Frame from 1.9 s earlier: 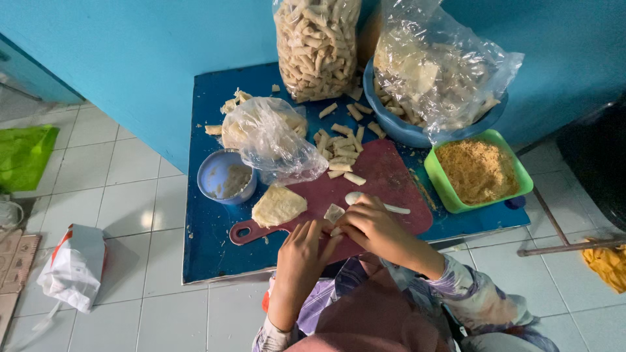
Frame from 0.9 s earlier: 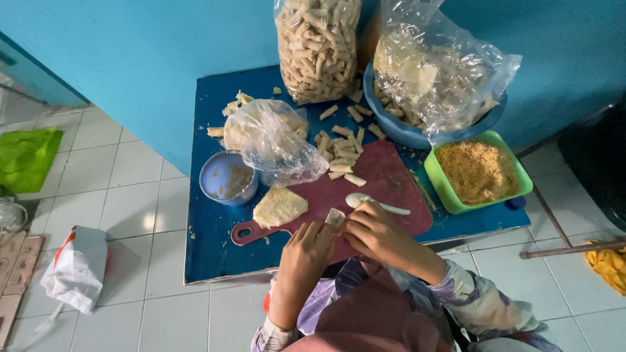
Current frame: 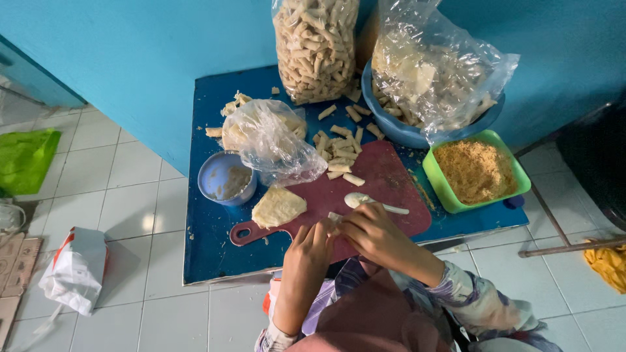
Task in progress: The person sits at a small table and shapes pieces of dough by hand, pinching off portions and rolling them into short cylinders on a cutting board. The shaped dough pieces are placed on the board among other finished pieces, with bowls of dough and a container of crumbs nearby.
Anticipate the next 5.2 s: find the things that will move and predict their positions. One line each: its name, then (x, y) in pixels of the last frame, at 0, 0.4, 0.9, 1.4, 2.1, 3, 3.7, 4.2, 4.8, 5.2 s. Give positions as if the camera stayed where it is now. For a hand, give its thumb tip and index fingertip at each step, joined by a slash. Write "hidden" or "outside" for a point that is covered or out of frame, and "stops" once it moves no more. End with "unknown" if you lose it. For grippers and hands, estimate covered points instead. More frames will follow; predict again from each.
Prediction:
thin dough wrapper: hidden hidden hidden hidden hidden (262, 203) (301, 213) (322, 215) (311, 216) (317, 224)
left hand: (331, 240)/(328, 229) (327, 239)/(328, 230) (324, 230)/(321, 220) (295, 229)/(291, 209) (297, 215)/(286, 208) (242, 205)/(244, 204) (283, 218)/(291, 214) (327, 230)/(319, 220) (323, 231)/(316, 222) (313, 229)/(309, 224)
right hand: (344, 238)/(339, 226) (346, 233)/(343, 224) (346, 227)/(340, 215) (347, 230)/(332, 211) (347, 204)/(347, 191) (318, 218)/(297, 203) (318, 214)/(310, 203) (334, 222)/(330, 204) (332, 234)/(328, 221) (336, 232)/(329, 221)

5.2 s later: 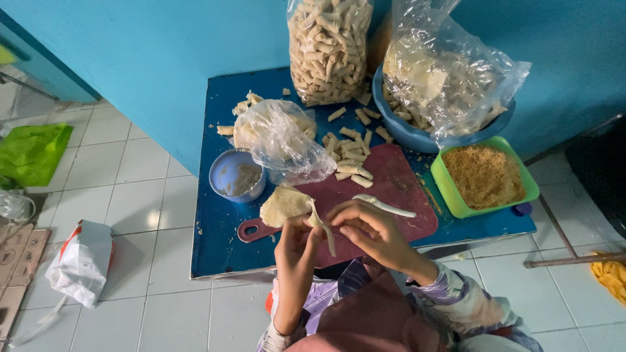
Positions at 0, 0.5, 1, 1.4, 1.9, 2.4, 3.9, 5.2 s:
white plastic spoon: (380, 205) (380, 205) (380, 205) (380, 205) (380, 205) (380, 205) (346, 216) (356, 214)
thin dough wrapper: (322, 225) (315, 224) (326, 218) (330, 220) (340, 230) (341, 237) (342, 229) (350, 227)
thin dough wrapper: hidden hidden hidden hidden hidden (279, 236) (291, 210) (291, 210)
left hand: (318, 229)/(314, 224) (309, 228)/(305, 221) (331, 235)/(312, 211) (335, 236)/(314, 213) (318, 240)/(312, 218) (262, 236)/(260, 220) (354, 261)/(361, 240) (356, 262)/(365, 238)
right hand: (341, 233)/(334, 222) (332, 253)/(334, 238) (343, 231)/(340, 229) (350, 223)/(345, 225) (350, 220)/(354, 217) (344, 224)/(348, 215) (360, 226)/(355, 219) (376, 230)/(360, 215)

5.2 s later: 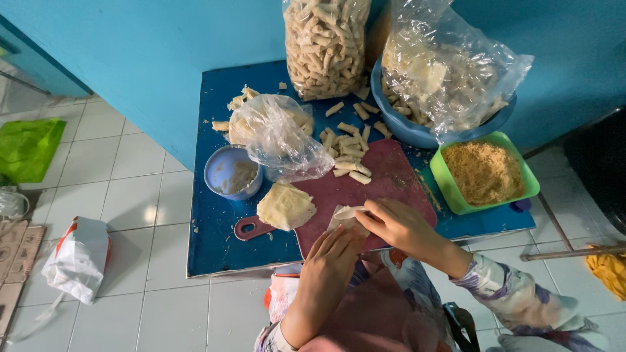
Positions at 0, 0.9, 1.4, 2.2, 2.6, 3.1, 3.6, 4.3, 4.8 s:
white plastic spoon: (354, 211) (347, 200) (376, 199) stops
left hand: (354, 258)/(363, 234) (352, 259)/(361, 235) (351, 256)/(355, 239) (324, 253)/(325, 246) (330, 241)/(320, 235) (336, 244)/(319, 237) (335, 242)/(321, 245) (330, 239)/(319, 229) (334, 234)/(325, 235)
right hand: (375, 226)/(358, 212) (365, 213)/(353, 199) (391, 215)/(390, 207) (476, 160)/(479, 166) (467, 168)/(469, 171) (360, 221)/(361, 218) (352, 237)/(350, 229) (368, 228)/(372, 219) (365, 224)/(372, 219)

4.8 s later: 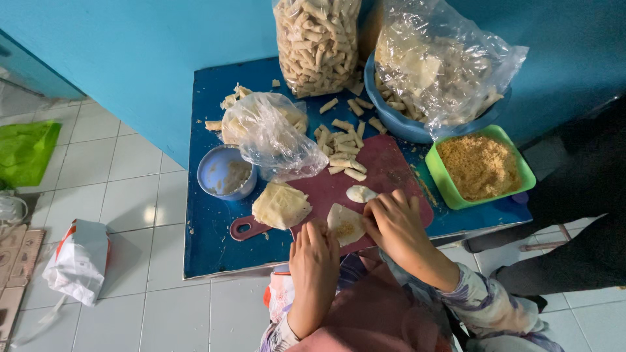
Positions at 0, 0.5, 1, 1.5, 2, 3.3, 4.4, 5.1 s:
thin dough wrapper: (345, 224) (343, 222) (341, 223) (341, 224) (339, 218) (336, 213) (327, 198) hidden
thin dough wrapper: (285, 206) (285, 206) (285, 206) (285, 206) (285, 206) (285, 206) (291, 205) (310, 207)
left hand: (332, 231)/(323, 233) (338, 235)/(332, 233) (337, 234)/(330, 231) (336, 239)/(336, 233) (334, 233)/(331, 228) (330, 225)/(332, 210) (285, 213)/(277, 203) (311, 222)/(309, 214)
right hand: (363, 220)/(370, 215) (352, 223)/(357, 216) (354, 232)/(348, 223) (353, 236)/(345, 224) (349, 236)/(343, 224) (350, 223)/(344, 210) (338, 198)/(333, 190) (382, 203)/(382, 194)

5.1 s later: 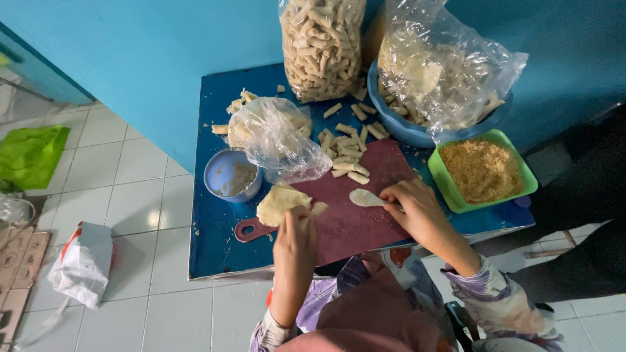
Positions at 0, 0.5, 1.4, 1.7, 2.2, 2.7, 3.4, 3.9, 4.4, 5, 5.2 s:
white plastic spoon: (376, 200) (381, 190) (347, 201) (343, 205) (354, 186) (372, 198) stops
thin dough wrapper: (313, 210) (343, 220) (337, 225) (337, 225) (342, 222) (347, 228) (347, 228) (347, 228) (339, 229) (340, 229) (346, 229)
left hand: (314, 225)/(313, 217) (335, 232)/(336, 221) (348, 246)/(352, 222) (348, 247)/(353, 223) (350, 247)/(354, 225) (324, 240)/(315, 230) (332, 236)/(322, 238) (335, 240)/(324, 230) (344, 248)/(322, 228) (340, 243)/(321, 231) (334, 239)/(324, 233)
right hand: (385, 207)/(385, 198) (391, 202)/(392, 194) (360, 221)/(347, 207) (362, 223)/(348, 206) (373, 206)/(362, 192) (407, 205)/(413, 197) (473, 164)/(478, 165) (420, 188)/(421, 186) (346, 242)/(344, 233) (348, 237)/(349, 227) (366, 226)/(366, 217)

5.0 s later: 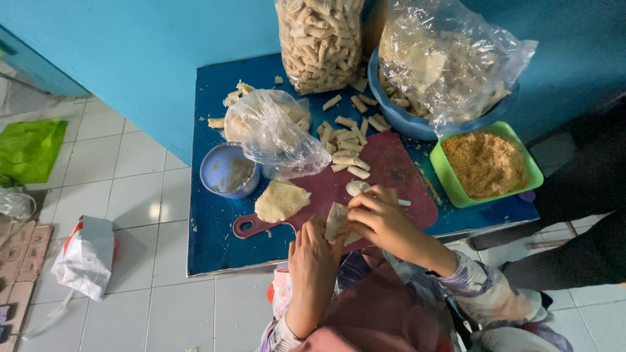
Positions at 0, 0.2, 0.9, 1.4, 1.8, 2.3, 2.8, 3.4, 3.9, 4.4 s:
left hand: (340, 237)/(321, 225) (333, 233)/(324, 227) (340, 233)/(334, 229) (339, 233)/(330, 233) (342, 236)/(337, 232) (337, 230)/(334, 228) (335, 227)/(333, 226) (338, 231)/(335, 223) (329, 233)/(334, 216) (327, 225)/(331, 207)
right hand: (348, 231)/(349, 221) (366, 220)/(366, 212) (353, 227)/(354, 216) (355, 227)/(350, 224) (355, 232)/(348, 222) (350, 238)/(348, 221) (347, 223)/(348, 218) (350, 229)/(348, 219) (355, 223)/(347, 212) (353, 218)/(347, 207)

